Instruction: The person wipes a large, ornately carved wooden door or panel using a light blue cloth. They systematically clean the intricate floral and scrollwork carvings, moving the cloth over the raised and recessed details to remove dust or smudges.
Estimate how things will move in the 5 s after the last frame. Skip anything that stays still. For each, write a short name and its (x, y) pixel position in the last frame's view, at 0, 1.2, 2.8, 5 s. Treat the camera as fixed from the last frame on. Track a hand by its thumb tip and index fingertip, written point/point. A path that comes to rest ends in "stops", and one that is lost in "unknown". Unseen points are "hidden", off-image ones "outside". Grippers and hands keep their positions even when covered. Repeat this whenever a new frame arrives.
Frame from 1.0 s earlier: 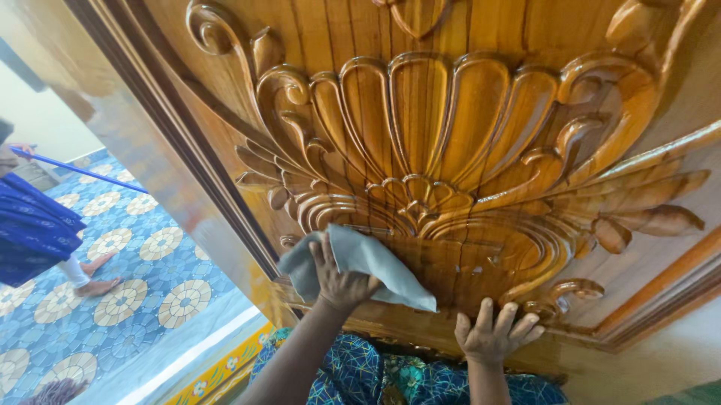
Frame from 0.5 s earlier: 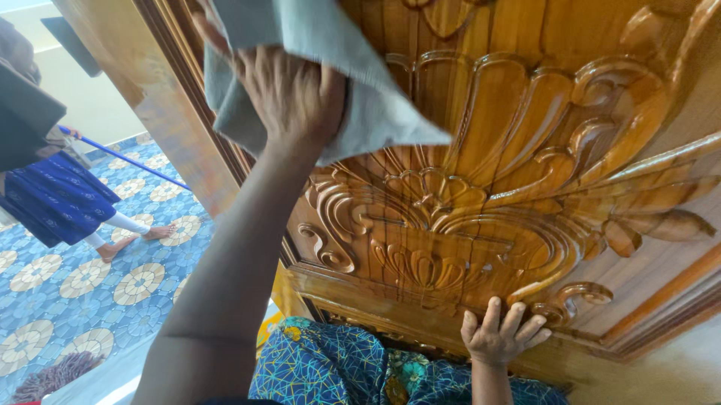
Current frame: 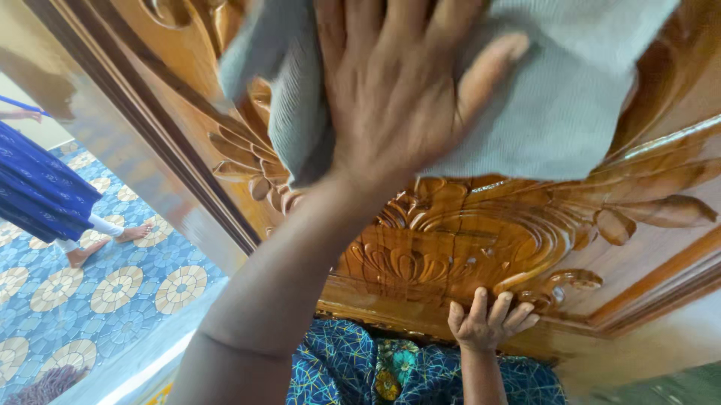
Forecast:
light blue cloth: (484, 90) (427, 289) (221, 106) (532, 101)
left hand: (513, 86)/(464, 26) (457, 298)/(453, 273) (280, 239)/(243, 213) (293, 242)/(252, 214)
right hand: (455, 305)/(483, 286) (474, 354)/(499, 331) (205, 117)/(220, 75) (562, 70)/(587, 47)

